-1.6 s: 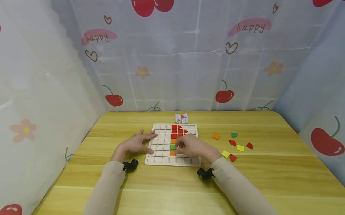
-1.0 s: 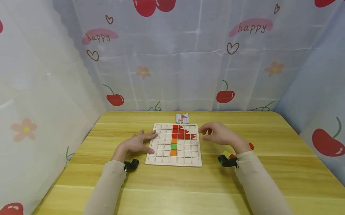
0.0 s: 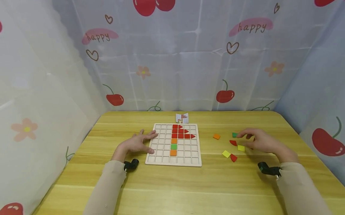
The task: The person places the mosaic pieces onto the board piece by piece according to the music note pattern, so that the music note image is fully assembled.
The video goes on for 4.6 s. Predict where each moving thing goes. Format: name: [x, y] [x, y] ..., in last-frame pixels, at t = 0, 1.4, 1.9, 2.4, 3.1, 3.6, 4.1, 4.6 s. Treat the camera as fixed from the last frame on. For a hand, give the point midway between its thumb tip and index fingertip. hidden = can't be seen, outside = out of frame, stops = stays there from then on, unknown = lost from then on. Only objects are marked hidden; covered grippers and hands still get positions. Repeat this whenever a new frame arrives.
red quarter-circle tile: hidden [252, 145] [253, 144] [253, 146] [243, 141] [225, 135] [206, 136] [189, 140]
right hand: [241, 141] [250, 147] [250, 147] [253, 149] [241, 143] [224, 138] [206, 138] [189, 143]

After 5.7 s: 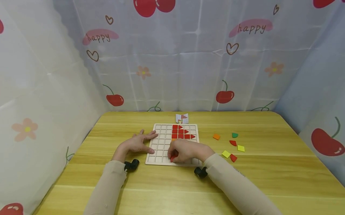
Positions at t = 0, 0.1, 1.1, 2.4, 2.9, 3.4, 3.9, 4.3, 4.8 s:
yellow square tile: [241, 148] [241, 148] [241, 148] [241, 148] [241, 148] [240, 148] [240, 148] [238, 147] [225, 141]
right hand: [172, 161] [172, 161] [189, 155] [238, 147] [243, 150] [243, 151] [242, 151] [240, 149] [228, 143]

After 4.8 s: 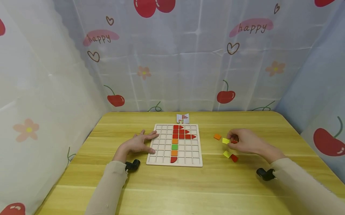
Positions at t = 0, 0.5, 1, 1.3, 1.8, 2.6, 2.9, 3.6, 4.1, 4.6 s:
yellow square tile: [226, 141] [201, 142] [178, 149] [171, 153] [167, 158] stops
right hand: [229, 143] [205, 144] [183, 150] [175, 154] [172, 159] [169, 160] [170, 159] [192, 154] [213, 151] [227, 155]

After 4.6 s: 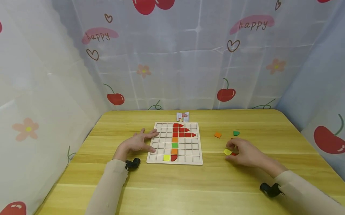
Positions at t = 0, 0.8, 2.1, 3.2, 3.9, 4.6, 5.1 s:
yellow square tile: [227, 152] [226, 153] [183, 145] [167, 153] stops
right hand: [227, 153] [228, 154] [185, 146] [170, 153] [184, 149] [212, 136] [219, 135]

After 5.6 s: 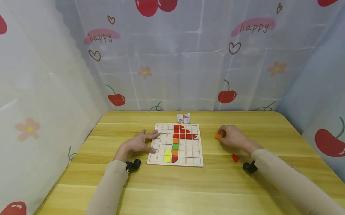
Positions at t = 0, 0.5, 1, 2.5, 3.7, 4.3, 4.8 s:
orange square tile: [218, 136] [212, 136] [191, 137] [161, 153] stops
right hand: [220, 136] [212, 137] [192, 139] [162, 154] [203, 152] [226, 155] [233, 159]

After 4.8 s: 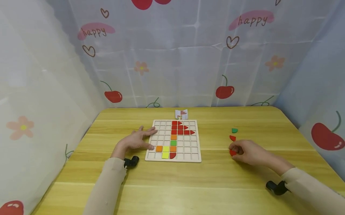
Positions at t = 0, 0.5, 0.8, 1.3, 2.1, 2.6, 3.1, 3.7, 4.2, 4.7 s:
red quarter-circle tile: [233, 153] [232, 153] [231, 155] [227, 152] [201, 135] [181, 135] [165, 139] [160, 143] stops
right hand: [231, 155] [232, 155] [232, 155] [229, 152] [204, 136] [184, 135] [168, 139] [162, 143] [164, 142] [180, 142]

